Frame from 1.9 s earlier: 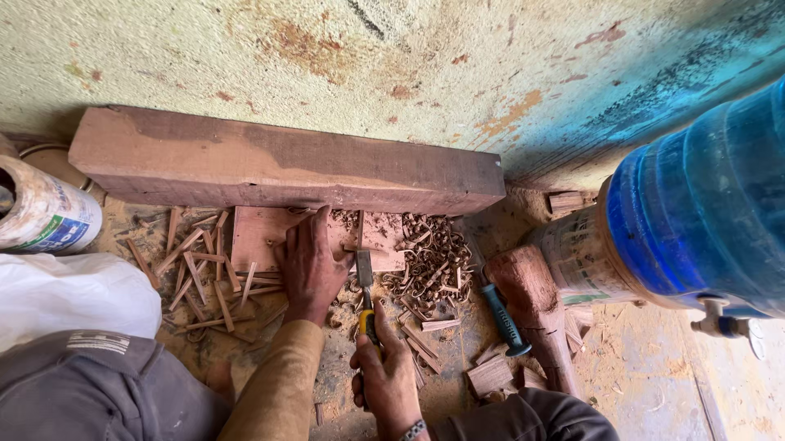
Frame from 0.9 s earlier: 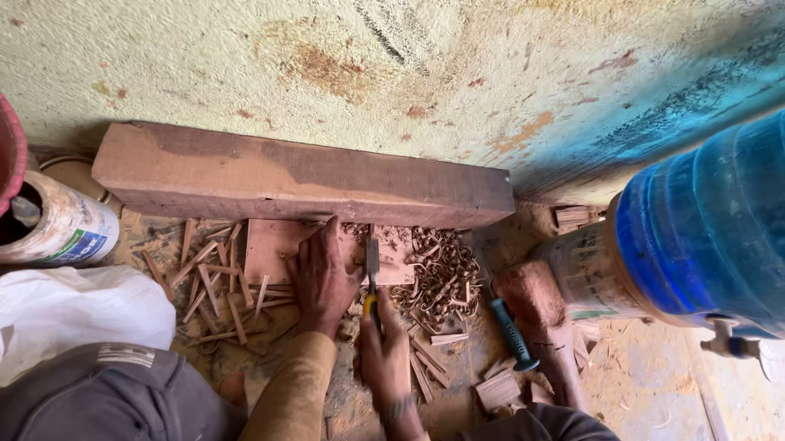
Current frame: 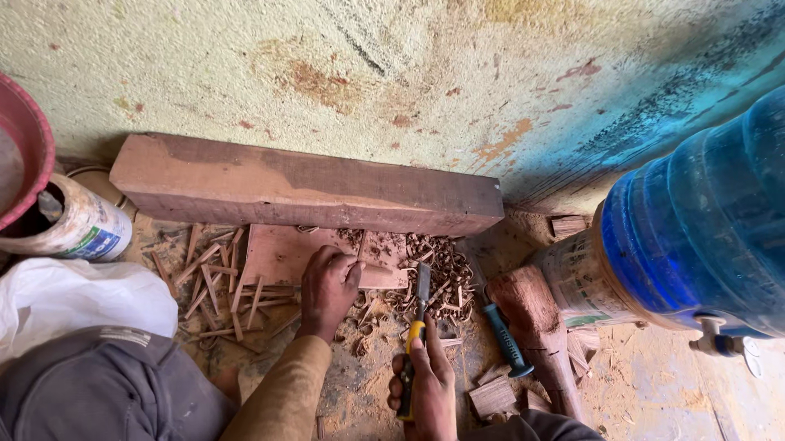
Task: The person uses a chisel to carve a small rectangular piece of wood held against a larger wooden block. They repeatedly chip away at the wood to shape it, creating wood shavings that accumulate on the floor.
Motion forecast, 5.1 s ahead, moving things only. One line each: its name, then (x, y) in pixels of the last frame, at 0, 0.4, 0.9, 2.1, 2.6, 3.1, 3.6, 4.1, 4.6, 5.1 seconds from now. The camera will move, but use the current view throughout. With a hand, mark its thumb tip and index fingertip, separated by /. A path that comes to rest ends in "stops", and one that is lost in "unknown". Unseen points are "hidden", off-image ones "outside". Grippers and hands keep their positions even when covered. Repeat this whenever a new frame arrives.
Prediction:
chisel with yellow and black handle: (416, 331) (385, 336) (373, 336) (368, 312) (385, 296) (408, 334) (386, 331) (374, 331) (370, 328) (370, 316)
left hand: (359, 267)/(353, 262) (365, 277)/(337, 241) (358, 277)/(328, 231) (361, 279)/(324, 231) (356, 277)/(328, 228) (359, 268)/(351, 259) (373, 275)/(328, 242) (359, 280)/(326, 235) stops
right hand: (418, 339)/(427, 316) (387, 348)/(395, 321) (371, 346)/(381, 321) (368, 328)/(375, 302) (390, 302)/(393, 278) (412, 341)/(418, 314) (386, 343)/(397, 315) (371, 342)/(383, 316) (366, 340)/(378, 310) (368, 327)/(380, 299)

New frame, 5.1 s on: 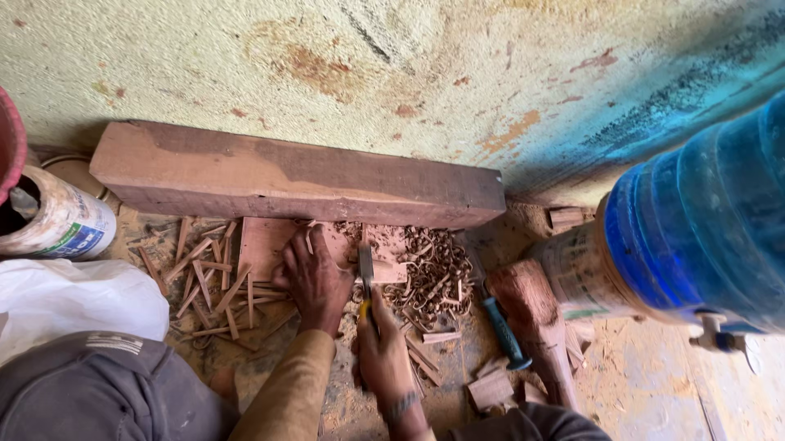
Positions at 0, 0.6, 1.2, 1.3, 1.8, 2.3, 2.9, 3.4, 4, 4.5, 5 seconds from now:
chisel with yellow and black handle: (365, 311) (366, 329) (365, 311) (365, 325) (367, 282) (382, 294) (395, 329) (378, 332) (373, 332) (369, 316) (367, 302)
left hand: (351, 275)/(314, 227) (353, 269)/(314, 222) (354, 270)/(312, 227) (353, 273)/(312, 230) (349, 274)/(312, 233) (364, 270)/(341, 230) (367, 273)/(342, 245) (358, 273)/(327, 223) (359, 272)/(324, 221) stops
right hand: (365, 323)/(376, 294) (363, 335)/(375, 303) (367, 317)/(378, 288) (363, 335)/(372, 304) (366, 292)/(371, 266) (383, 303)/(390, 275) (397, 339)/(406, 311) (378, 342)/(384, 312) (369, 344)/(383, 313) (368, 326)/(381, 296) (365, 308)/(377, 279)

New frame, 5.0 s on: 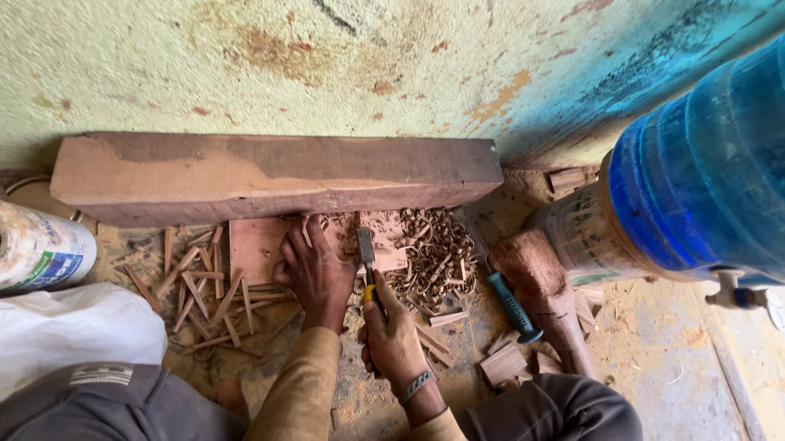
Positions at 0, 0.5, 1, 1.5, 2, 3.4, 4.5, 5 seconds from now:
chisel with yellow and black handle: (369, 294) (370, 299) (437, 317) (459, 331) (494, 327) (485, 322) (494, 322) (614, 340)
thin carved wooden peg: (358, 220) (358, 220) (358, 220) (348, 225) (298, 242) hidden hidden hidden
short flat wooden strip: (377, 251) (377, 251) (377, 251) (377, 251) (377, 251) hidden (423, 216) (361, 240)
left hand: (354, 265)/(310, 214) (352, 265)/(311, 214) (356, 258)/(322, 215) (325, 220)/(320, 203) (288, 238)/(298, 213) (264, 258)/(243, 227) (413, 239)/(422, 221) (365, 256)/(378, 244)
right hand: (367, 300)/(377, 268) (369, 299)/(375, 273) (440, 327)/(446, 293) (464, 340)/(469, 302) (486, 338)/(475, 330) (483, 329)/(473, 308) (490, 330)/(480, 312) (606, 352)/(593, 331)

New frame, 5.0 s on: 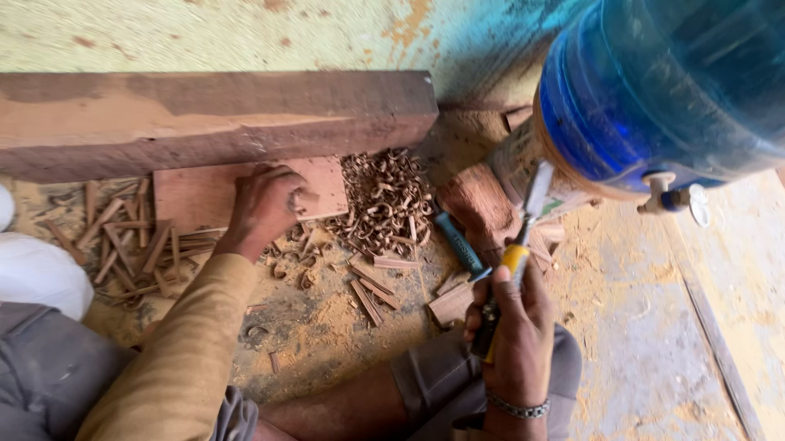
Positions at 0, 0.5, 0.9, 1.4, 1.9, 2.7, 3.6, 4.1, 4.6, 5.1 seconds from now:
chisel with yellow and black handle: (514, 258) (539, 265) (575, 282) (554, 278) (523, 265) (498, 268) (488, 272) (486, 272) (482, 272) (476, 271)
short flat wooden strip: (305, 195) (288, 194) stops
small rectangular wooden stick: hidden hidden hidden (426, 260) (376, 195) (355, 174) (337, 163) (328, 159) stops
left hand: (292, 202)/(305, 190) (362, 247)/(375, 245) (453, 282)/(462, 266) (407, 277)/(419, 254) (362, 216)/(377, 161) (359, 208)/(360, 140) (337, 178)/(327, 114) (327, 176)/(324, 111) (323, 173)/(313, 98) (337, 178)/(319, 113)
right hand: (503, 269)/(498, 253) (526, 276)/(524, 262) (565, 291)/(565, 268) (544, 288)/(543, 263) (512, 274)/(513, 253) (490, 274)/(505, 250) (479, 276)/(489, 260) (479, 276)/(490, 262) (475, 276)/(487, 261) (469, 276)/(481, 262)

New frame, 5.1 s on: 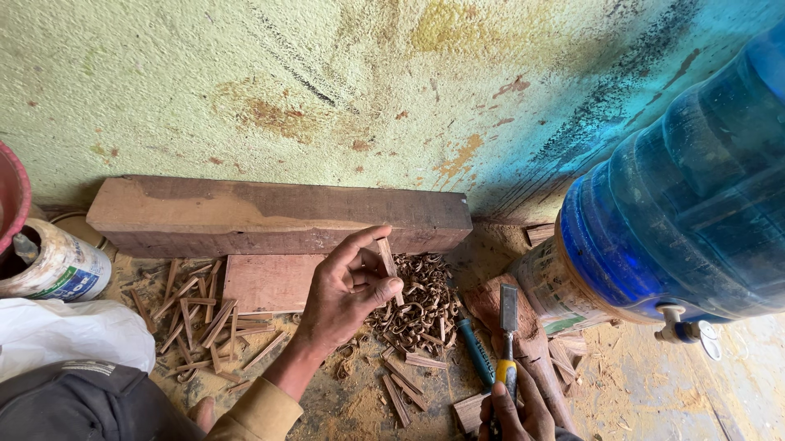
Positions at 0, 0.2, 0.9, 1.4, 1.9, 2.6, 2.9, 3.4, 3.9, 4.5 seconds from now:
chisel with yellow and black handle: (505, 371) (505, 372) (501, 371) (515, 385) (482, 331) (495, 325) (489, 327) (468, 334) (457, 337) (458, 338)
small rectangular wooden stick: (390, 269) (390, 272) (388, 262) (382, 251) (379, 319) (377, 392) stops
left hand: (399, 284)/(388, 233) (401, 285)/(390, 234) (397, 282)/(394, 238) (389, 271)/(388, 235) (394, 385)/(403, 369) (400, 332)/(406, 319) (407, 327)/(413, 315) (409, 304)/(419, 289) (417, 312)/(425, 293) (417, 308)/(419, 281)
right hand: (499, 376)/(510, 362) (500, 375)/(510, 361) (493, 378)/(507, 364) (492, 370)/(496, 373) (460, 319)/(465, 321) (478, 314)/(476, 317) (480, 318)/(469, 311) (440, 331)/(448, 316) (423, 338)/(436, 319) (420, 338)/(439, 319)

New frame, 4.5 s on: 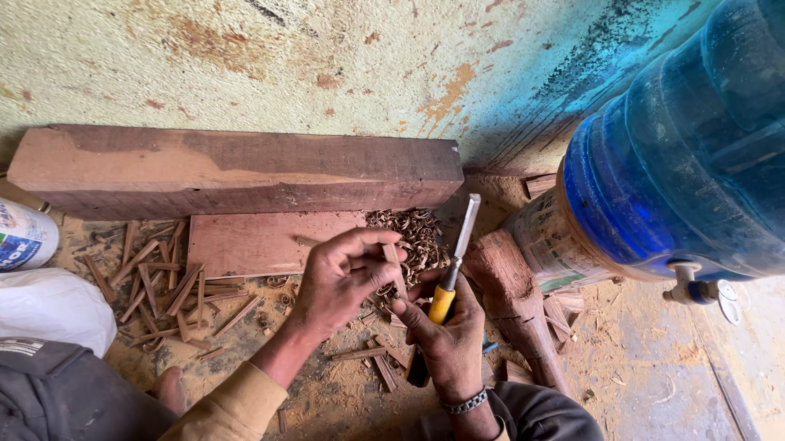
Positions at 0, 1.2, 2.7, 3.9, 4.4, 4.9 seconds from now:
chisel with yellow and black handle: (442, 300) (455, 297) (440, 294) (417, 296) (349, 309) (361, 303)
small rectangular wooden stick: (395, 272) (399, 267) (317, 234) (320, 228) stops
left hand: (395, 268)/(398, 238) (375, 257)/(386, 237) (312, 212)/(310, 210) (322, 259)/(303, 220) (327, 261)/(296, 210) (326, 260)/(315, 215)
right hand: (399, 301)/(421, 280) (428, 286)/(435, 275) (419, 287)/(420, 276) (409, 311)/(415, 272) (339, 335)/(359, 287) (346, 330)/(375, 291)

